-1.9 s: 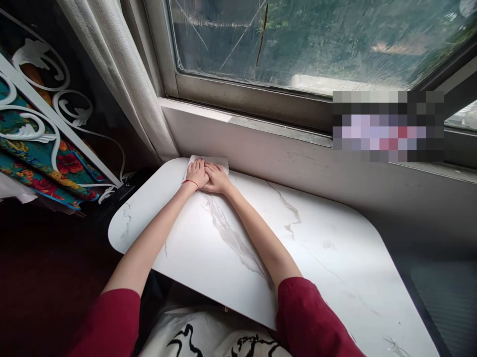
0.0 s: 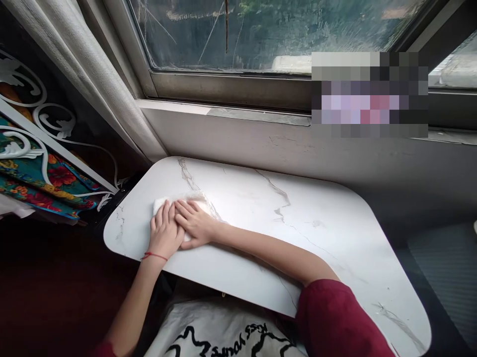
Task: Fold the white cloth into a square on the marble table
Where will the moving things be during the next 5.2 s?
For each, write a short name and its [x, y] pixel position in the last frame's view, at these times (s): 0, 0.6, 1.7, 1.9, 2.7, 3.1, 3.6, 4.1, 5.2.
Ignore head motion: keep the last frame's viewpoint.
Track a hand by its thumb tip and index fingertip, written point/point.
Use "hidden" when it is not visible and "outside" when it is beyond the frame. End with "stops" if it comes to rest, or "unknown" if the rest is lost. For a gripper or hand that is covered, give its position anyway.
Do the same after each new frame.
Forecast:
folded white cloth: [180, 215] [209, 178] [222, 170] [223, 170] [225, 242] [229, 256] [243, 213] [258, 186] [268, 193]
left hand: [179, 222]/[173, 204] [209, 183]/[204, 171] [220, 172]/[219, 162] [221, 174]/[220, 162] [218, 233]/[221, 219] [221, 249]/[224, 224] [237, 213]/[237, 191] [254, 189]/[249, 171] [269, 199]/[266, 179]
right hand: [176, 249]/[175, 217] [203, 202]/[203, 180] [213, 187]/[214, 167] [213, 188]/[216, 169] [220, 237]/[221, 229] [221, 243]/[223, 244] [238, 213]/[238, 211] [255, 189]/[249, 181] [269, 200]/[264, 188]

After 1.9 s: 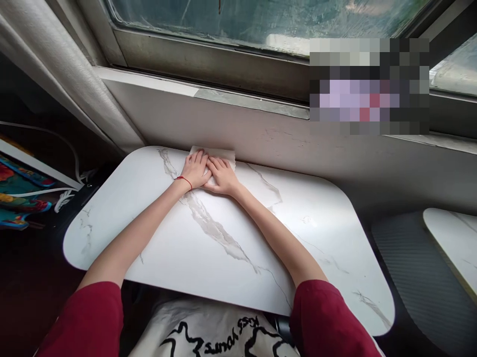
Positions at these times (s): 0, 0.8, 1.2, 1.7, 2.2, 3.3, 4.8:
folded white cloth: [212, 165] [218, 248] [222, 263] [235, 213] [249, 183] [260, 190] [287, 211]
left hand: [209, 169]/[207, 155] [210, 239]/[212, 222] [213, 255]/[216, 227] [228, 212]/[228, 188] [246, 186]/[240, 166] [261, 197]/[257, 175] [288, 218]/[286, 190]
right hand: [201, 185]/[203, 163] [212, 242]/[212, 233] [214, 250]/[216, 249] [230, 214]/[230, 211] [247, 187]/[240, 177] [263, 198]/[256, 186] [291, 216]/[285, 198]

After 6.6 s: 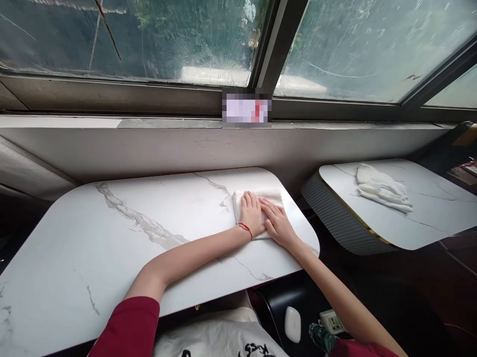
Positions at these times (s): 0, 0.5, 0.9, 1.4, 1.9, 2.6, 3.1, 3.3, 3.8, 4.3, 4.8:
folded white cloth: [259, 212] [287, 239] [279, 204] [264, 181] [259, 175] [258, 182] [258, 250] [257, 249] [234, 199] [217, 181] [216, 181]
left hand: [263, 218]/[255, 196] [291, 247]/[284, 220] [282, 209]/[276, 190] [268, 183]/[261, 173] [262, 176]/[257, 170] [258, 186]/[254, 173] [254, 258]/[256, 228] [253, 263]/[255, 232] [233, 201]/[231, 186] [218, 184]/[216, 175] [216, 180]/[213, 172]
right hand: [267, 218]/[255, 203] [293, 248]/[285, 228] [282, 207]/[274, 196] [268, 181]/[261, 176] [263, 174]/[257, 170] [260, 183]/[254, 177] [252, 255]/[251, 231] [251, 261]/[249, 236] [234, 200]/[227, 192] [217, 180]/[211, 177] [216, 177]/[211, 175]

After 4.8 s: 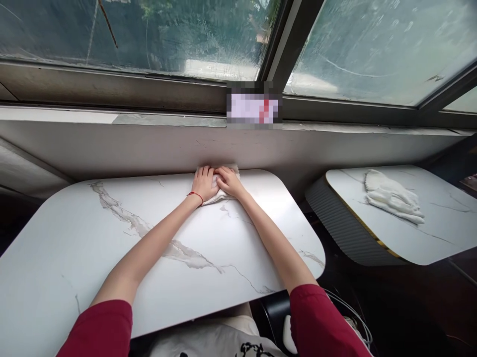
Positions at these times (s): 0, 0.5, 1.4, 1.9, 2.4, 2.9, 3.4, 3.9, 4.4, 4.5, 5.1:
folded white cloth: [218, 182] [215, 196] [189, 259] [182, 209] [178, 189] [174, 187] [154, 212] [103, 291] [75, 269] [86, 249] [98, 205]
left hand: [217, 182]/[214, 173] [214, 199]/[212, 185] [185, 260]/[188, 233] [180, 212]/[181, 195] [176, 193]/[175, 179] [172, 188]/[170, 177] [151, 219]/[150, 202] [99, 306]/[91, 273] [77, 281]/[64, 255] [83, 259]/[73, 236] [96, 210]/[89, 195]
right hand: [217, 179]/[212, 176] [214, 196]/[209, 189] [184, 267]/[177, 243] [180, 211]/[174, 203] [176, 188]/[169, 184] [171, 185]/[166, 183] [149, 216]/[147, 210] [93, 307]/[91, 288] [65, 282]/[66, 269] [76, 256]/[75, 247] [96, 205]/[90, 203]

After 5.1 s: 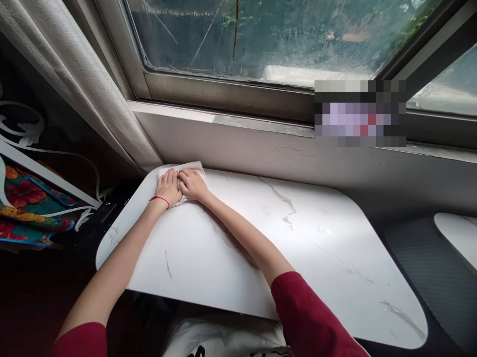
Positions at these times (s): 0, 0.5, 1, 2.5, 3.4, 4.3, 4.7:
folded white cloth: [180, 181] [170, 174] [165, 183] [179, 215] [200, 174] [202, 179] [209, 211]
left hand: [179, 185]/[175, 172] [171, 178]/[165, 167] [164, 187]/[161, 176] [179, 223]/[170, 203] [200, 180]/[194, 166] [202, 185]/[197, 170] [205, 216]/[204, 197]
right hand: [181, 181]/[176, 178] [172, 174]/[167, 173] [164, 184]/[162, 182] [176, 222]/[172, 210] [199, 177]/[194, 171] [203, 182]/[198, 174] [206, 218]/[205, 202]

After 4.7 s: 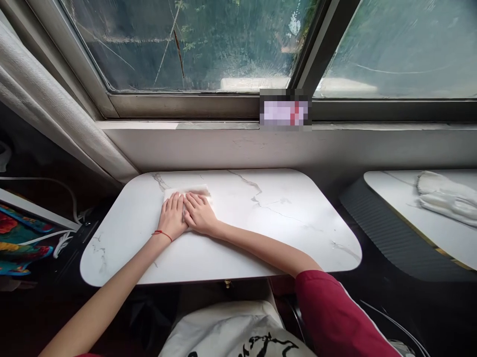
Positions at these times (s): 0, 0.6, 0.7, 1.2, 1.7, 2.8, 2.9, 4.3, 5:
folded white cloth: [187, 206] [201, 239] [201, 239] [212, 217] [217, 190] [217, 174] [217, 173] [266, 232] [275, 182]
left hand: [184, 211]/[182, 196] [200, 259]/[200, 227] [201, 257]/[200, 227] [210, 229]/[208, 207] [218, 196]/[213, 183] [223, 177]/[215, 169] [223, 176]/[215, 169] [273, 247]/[269, 219] [276, 185]/[273, 175]
right hand: [184, 212]/[182, 199] [201, 260]/[195, 234] [202, 259]/[196, 234] [210, 229]/[206, 211] [218, 196]/[213, 186] [223, 173]/[216, 170] [223, 173]/[216, 170] [272, 243]/[264, 219] [279, 189]/[270, 178]

